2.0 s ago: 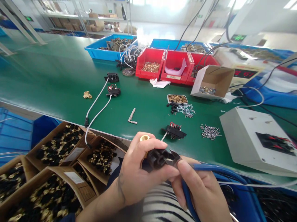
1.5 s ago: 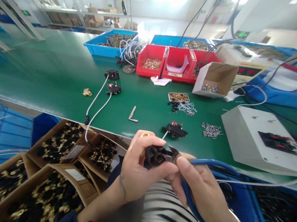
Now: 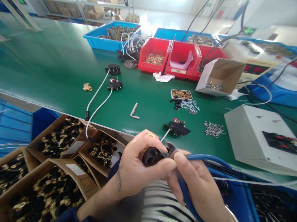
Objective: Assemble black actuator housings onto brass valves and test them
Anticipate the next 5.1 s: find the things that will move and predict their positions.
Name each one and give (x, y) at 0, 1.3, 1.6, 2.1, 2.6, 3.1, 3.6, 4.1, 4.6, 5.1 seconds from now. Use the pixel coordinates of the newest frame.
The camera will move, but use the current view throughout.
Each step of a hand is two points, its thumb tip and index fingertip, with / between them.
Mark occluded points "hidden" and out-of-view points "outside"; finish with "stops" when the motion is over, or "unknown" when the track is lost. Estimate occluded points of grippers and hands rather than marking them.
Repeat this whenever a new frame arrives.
brass valve with black collar: (151, 157) (137, 132) (141, 139) (195, 147) (212, 164) (196, 158) (202, 163) (205, 158) (232, 188) (203, 155)
blue-handled cutting pliers: (182, 160) (158, 121) (145, 108) stops
black actuator housing with grey cable: (179, 128) (179, 128) (179, 128) (179, 128) (182, 127) (190, 128) (214, 143) (206, 135) (223, 149) (197, 134)
left hand: (176, 163)/(166, 153) (148, 136)/(138, 124) (152, 142)/(144, 129) (187, 133)/(182, 119) (189, 129)/(177, 123) (180, 120)/(189, 106) (204, 146)/(218, 124) (203, 167)/(205, 125) (213, 186)/(219, 141) (198, 160)/(195, 130)
right hand: (174, 148)/(167, 175) (147, 119)/(155, 135) (142, 107)/(144, 102) (192, 156)/(185, 137) (226, 156)/(205, 149) (203, 162)/(192, 140) (205, 164)/(206, 144) (216, 157)/(211, 132) outside/(232, 131) (222, 119)/(221, 111)

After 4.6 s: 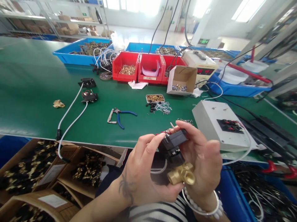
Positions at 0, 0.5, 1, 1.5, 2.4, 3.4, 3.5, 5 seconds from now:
brass valve with black collar: (180, 172) (167, 149) (157, 138) (157, 138) stops
blue-handled cutting pliers: (122, 115) (122, 115) (122, 115) (122, 115) hidden hidden hidden (200, 114)
black actuator housing with grey cable: (173, 141) (161, 132) (153, 127) (153, 127) (151, 130) (149, 130) (149, 130) (151, 128)
small metal retaining clip: hidden hidden hidden (167, 113) (153, 131) (151, 133) (150, 133) (153, 130)
left hand: (176, 176)/(168, 135) (166, 155)/(158, 128) (156, 142)/(149, 123) (156, 143)/(149, 122) (157, 145)/(150, 123) (158, 145)/(150, 123) (158, 145)/(149, 123) (155, 143)/(148, 123)
right hand: (215, 134)/(178, 124) (176, 115)/(176, 109) (166, 110)/(167, 110) (165, 112)/(167, 112) (161, 127)/(155, 129) (157, 128)/(154, 133) (156, 128)/(153, 134) (184, 119)/(182, 112)

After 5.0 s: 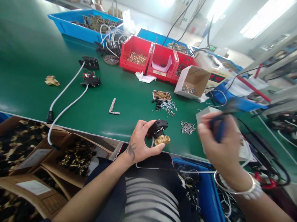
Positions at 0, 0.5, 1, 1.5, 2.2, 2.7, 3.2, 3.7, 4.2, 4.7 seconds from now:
brass valve with black collar: (162, 139) (163, 140) (164, 142) (167, 141) (167, 141) (167, 142) (168, 143) (151, 136) (163, 151) (201, 175)
blue-handled cutting pliers: (220, 122) (177, 137) (181, 135) (194, 129) (227, 130) (182, 139) (188, 137) (170, 118) (124, 109) (124, 109)
black actuator housing with grey cable: (158, 127) (159, 128) (160, 129) (163, 130) (163, 128) (163, 129) (163, 130) (147, 120) (154, 128) (199, 147)
small metal retaining clip: (161, 129) (162, 131) (163, 133) (166, 134) (166, 132) (166, 133) (166, 135) (149, 126) hidden hidden
left hand: (161, 143)/(157, 121) (162, 144)/(158, 121) (164, 146)/(160, 122) (168, 146)/(164, 125) (167, 144)/(160, 136) (168, 144)/(161, 137) (168, 145)/(162, 137) (149, 140)/(142, 130) (158, 153)/(154, 142) (193, 170)/(198, 165)
right hand: (200, 124)/(199, 116) (190, 137)/(179, 132) (192, 136)/(181, 132) (195, 133)/(186, 127) (205, 129)/(206, 126) (193, 138)/(187, 134) (193, 139)/(184, 134) (164, 127)/(166, 118) (162, 107)/(148, 109) (210, 158)/(198, 136)

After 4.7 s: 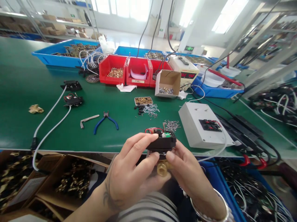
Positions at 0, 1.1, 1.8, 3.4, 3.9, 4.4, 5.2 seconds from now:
brass valve with black collar: (162, 166) (166, 171) (172, 183) hidden hidden hidden (164, 158)
black actuator housing with grey cable: (160, 141) (161, 147) (167, 152) hidden hidden hidden (160, 135)
left hand: (161, 164)/(159, 157) (164, 149)/(157, 136) (180, 172)/(153, 136) unknown
right hand: (165, 148)/(159, 131) (196, 107)/(194, 104) (197, 105)/(195, 106) (284, 118)/(277, 121) (249, 110)/(245, 112) (196, 104)/(195, 106) (197, 105)/(195, 109)

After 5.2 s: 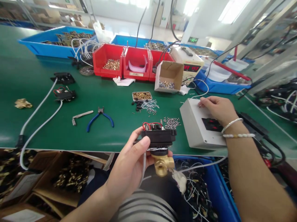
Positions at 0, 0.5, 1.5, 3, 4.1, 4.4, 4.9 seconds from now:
brass valve with black collar: (162, 163) (157, 171) (153, 173) (150, 166) (149, 164) (148, 162) (123, 163)
black actuator housing with grey cable: (158, 136) (163, 143) (160, 144) (154, 138) (154, 136) (152, 135) (122, 137)
left hand: (148, 135)/(154, 128) (147, 134)/(157, 131) (143, 134)/(166, 149) (137, 135)/(161, 141) (137, 133)/(160, 139) (138, 131)/(156, 138) (134, 122)/(141, 135)

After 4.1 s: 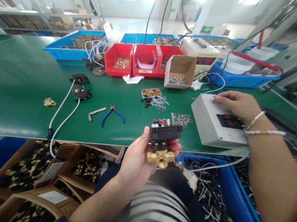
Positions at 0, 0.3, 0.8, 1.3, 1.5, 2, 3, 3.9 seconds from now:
brass valve with black collar: (161, 157) (159, 155) (136, 155) (154, 134) (155, 131) (146, 120) (153, 124) (151, 123)
black actuator housing with grey cable: (165, 131) (163, 130) (134, 131) (155, 114) (155, 113) (144, 109) (149, 112) (146, 106)
white test lead with taped connector: (219, 166) (219, 166) (219, 166) (219, 166) (219, 166) (219, 166) (219, 166) (224, 160)
left hand: (148, 128)/(171, 133) (148, 126)/(168, 132) (146, 117)/(153, 130) (144, 115)/(153, 109) (149, 115)/(146, 105) (137, 108)/(142, 107) (144, 110)/(149, 114) (135, 104)/(146, 103)
right hand: (215, 98)/(215, 99) (215, 99)/(214, 99) (211, 100)/(212, 99) (215, 96)/(215, 97) (216, 96)/(215, 97) (216, 95)/(214, 97) (221, 88)/(214, 101) (166, 161)/(163, 149)

